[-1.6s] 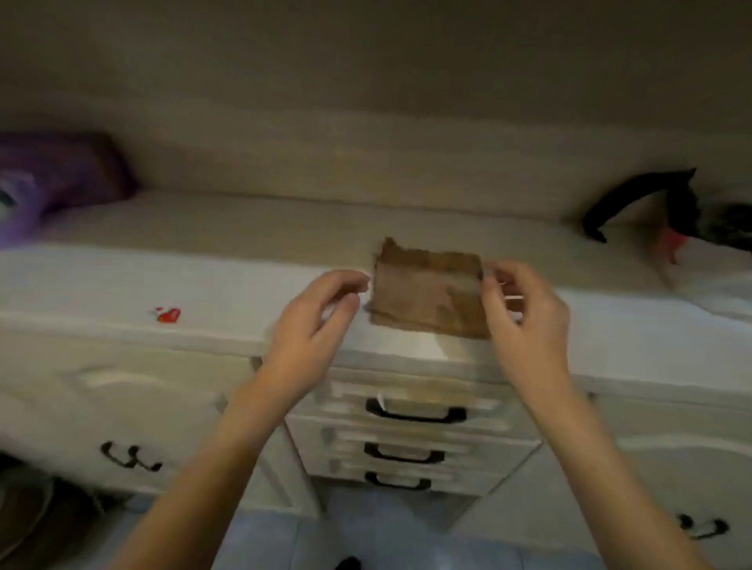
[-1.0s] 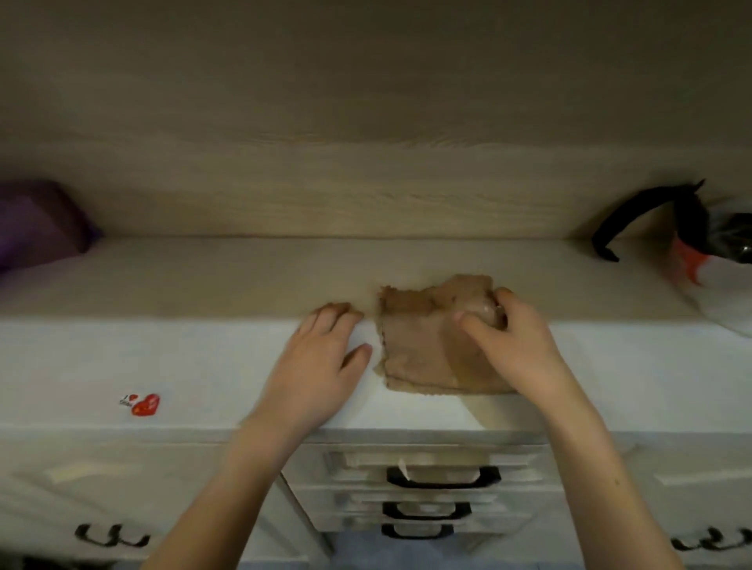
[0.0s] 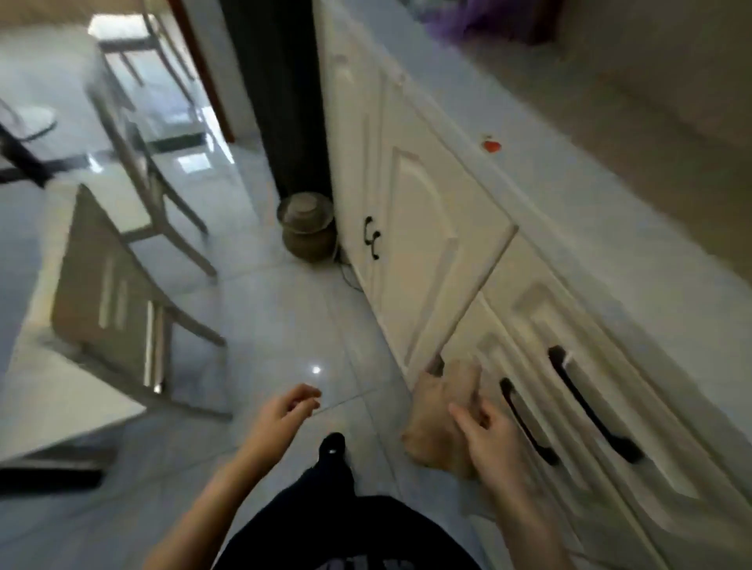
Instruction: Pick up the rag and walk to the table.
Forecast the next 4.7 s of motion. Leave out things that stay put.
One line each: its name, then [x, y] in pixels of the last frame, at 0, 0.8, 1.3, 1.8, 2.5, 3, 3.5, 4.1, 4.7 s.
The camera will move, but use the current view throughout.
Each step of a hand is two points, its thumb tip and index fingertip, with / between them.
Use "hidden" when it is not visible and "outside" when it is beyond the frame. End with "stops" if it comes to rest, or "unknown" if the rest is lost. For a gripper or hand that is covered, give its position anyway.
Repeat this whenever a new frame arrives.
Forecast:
brown rag: [444, 417] [311, 304] [312, 209] [238, 140] [201, 93] [184, 55] [176, 42] [96, 6] [26, 21]
left hand: [315, 404]/[326, 400] [143, 370]/[154, 366] [169, 233]/[179, 238] [129, 172]/[135, 171] [126, 79]/[134, 82] [116, 61]/[122, 62] [95, 18]/[102, 23] [44, 47]/[49, 44] outside
right hand: [448, 407]/[448, 399] [313, 291]/[313, 286] [310, 196]/[312, 197] [235, 124]/[235, 124] [198, 81]/[198, 82] [184, 45]/[181, 42] [173, 32]/[176, 34] outside [13, 4]/[21, 8]

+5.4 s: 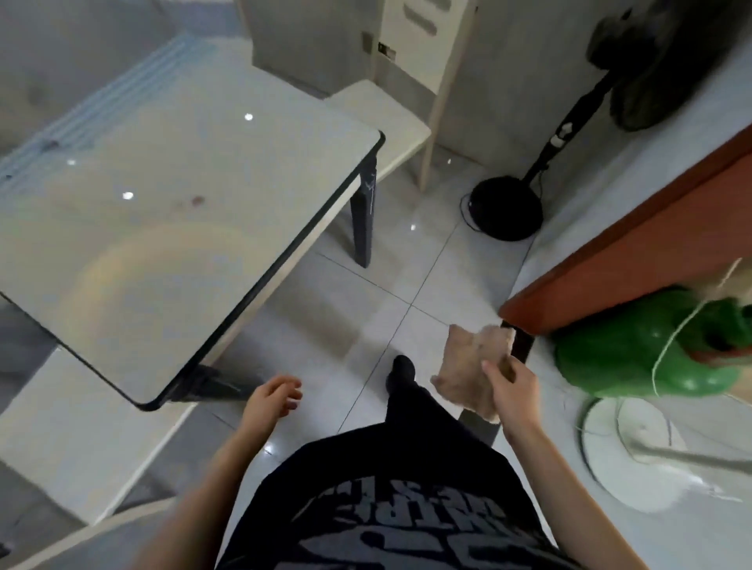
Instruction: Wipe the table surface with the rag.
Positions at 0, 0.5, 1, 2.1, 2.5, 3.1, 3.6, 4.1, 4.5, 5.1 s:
brown rag: [472, 368] [405, 189] [272, 167] [172, 186] [187, 112] [265, 188] [209, 69] [186, 143] [41, 223] [19, 174]
left hand: [293, 387]/[304, 391] [270, 273]/[274, 267] [213, 239]/[198, 233] [168, 256]/[147, 254] [171, 256]/[150, 252] [165, 255]/[147, 261] [170, 247]/[150, 250] [175, 255]/[152, 250] [162, 255]/[146, 253] [175, 254]/[150, 247]
right hand: [484, 361]/[486, 363] [411, 174]/[408, 167] [281, 188]/[281, 191] [169, 207]/[147, 194] [181, 126]/[168, 118] [268, 205]/[243, 200] [184, 72]/[187, 59] [192, 160]/[170, 162] [31, 238]/[12, 232] outside

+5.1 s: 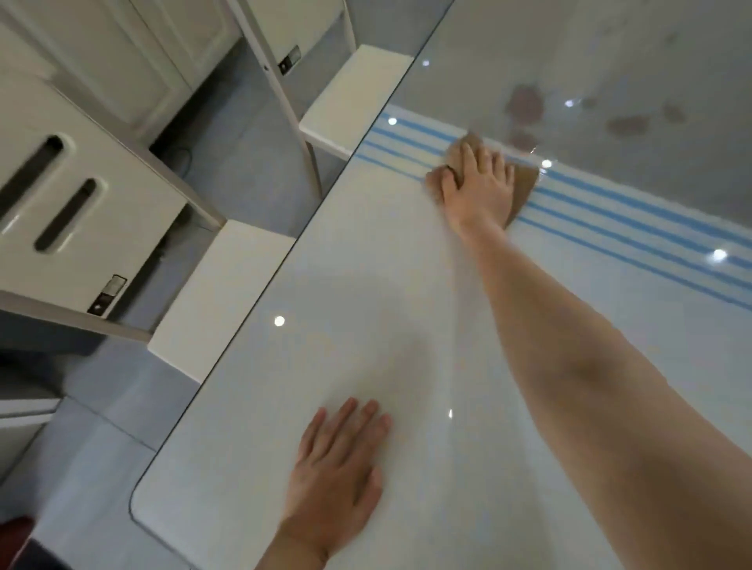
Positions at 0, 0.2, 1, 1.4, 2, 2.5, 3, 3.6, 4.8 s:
brown rag: [482, 182] [361, 275] [260, 337] [509, 183] outside outside outside [461, 373] [331, 551]
left hand: [375, 470]/[386, 418] [364, 462]/[374, 415] [367, 475]/[373, 435] [369, 455]/[380, 415] [376, 458]/[375, 408] [375, 463]/[382, 411] [367, 478]/[385, 426] [220, 447]/[242, 402] [210, 445]/[226, 402]
right hand: [447, 174]/[466, 151] [332, 292]/[328, 259] [236, 368]/[225, 340] [482, 179]/[487, 157] outside [502, 551]/[530, 511] outside [427, 360]/[443, 330] [297, 525]/[327, 488]

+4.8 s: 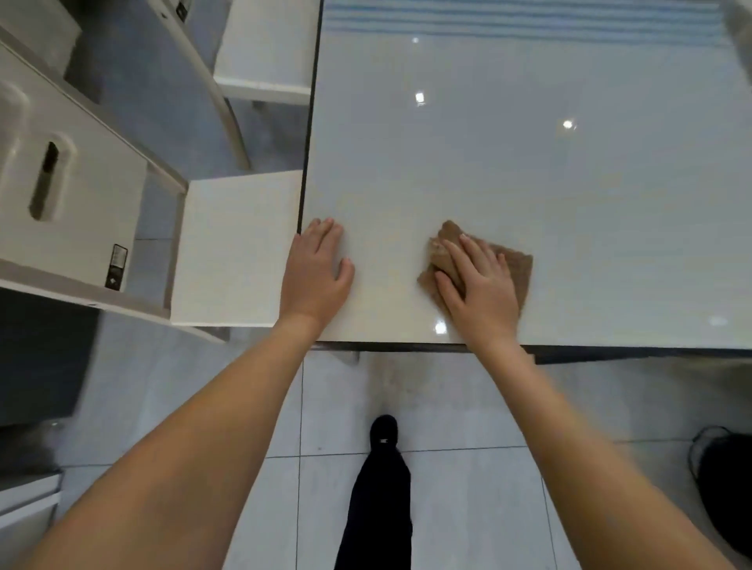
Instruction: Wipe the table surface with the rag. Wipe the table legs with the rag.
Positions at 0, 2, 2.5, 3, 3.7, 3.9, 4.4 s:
brown rag: [475, 273] [353, 353] [348, 351] [345, 356] [354, 340] [339, 356] [387, 395]
left hand: [344, 257]/[336, 228] [329, 295]/[332, 299] [320, 341]/[333, 326] [320, 342]/[332, 330] [322, 342]/[336, 320] [322, 340]/[336, 315] [320, 349]/[338, 319]
right hand: [442, 271]/[449, 242] [360, 356]/[366, 329] [352, 350]/[365, 334] [355, 352]/[351, 344] [365, 346]/[359, 323] [339, 355]/[350, 343] [388, 402]/[397, 400]

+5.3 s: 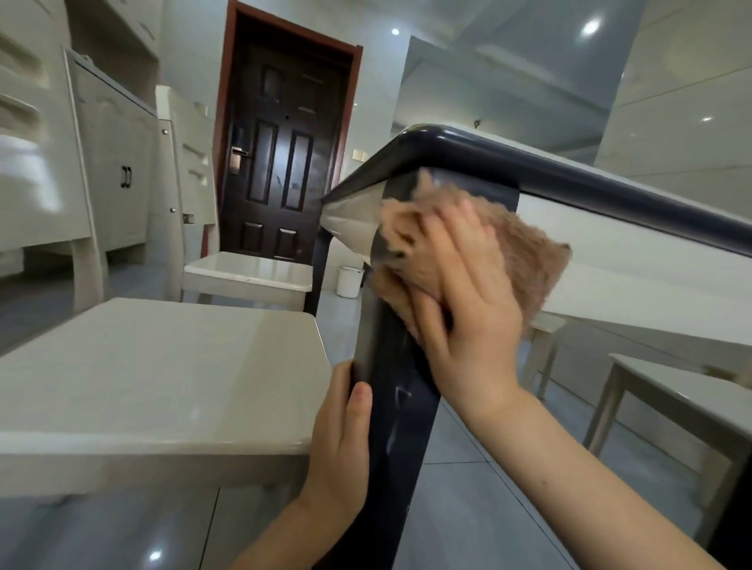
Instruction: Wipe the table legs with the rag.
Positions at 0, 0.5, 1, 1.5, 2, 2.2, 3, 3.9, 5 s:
brown rag: [466, 259] [443, 292] [461, 306] [414, 433] outside [375, 567] [426, 407] outside hidden
left hand: [364, 378]/[384, 363] [367, 381]/[389, 364] [371, 378]/[387, 373] [368, 376]/[384, 372] [358, 409]/[368, 394] [354, 405]/[370, 398] [365, 426]/[370, 418] [351, 431]/[351, 403] unknown
right hand: [429, 264]/[441, 211] [412, 310]/[409, 254] [438, 316]/[464, 264] [421, 411]/[418, 390] outside [387, 562]/[394, 528] [427, 404]/[433, 389] outside/[380, 557] unknown

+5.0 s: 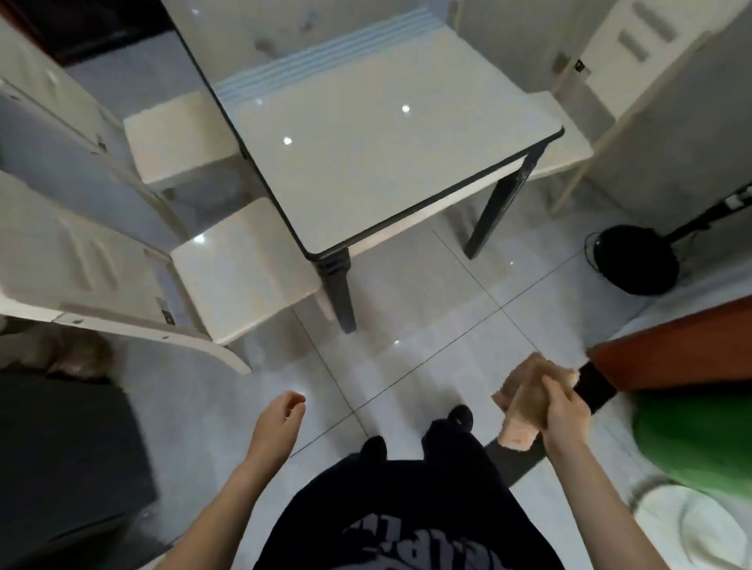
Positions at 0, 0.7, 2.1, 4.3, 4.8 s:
brown rag: [530, 398] outside [715, 174] [544, 167] [541, 169]
left hand: [303, 405]/[309, 404] [469, 372]/[471, 371] [634, 172]/[623, 182] [481, 174]/[489, 178] [480, 174]/[487, 180]
right hand: [543, 376]/[542, 379] outside [726, 155]/[715, 160] [546, 160]/[544, 160] [546, 163]/[541, 158]

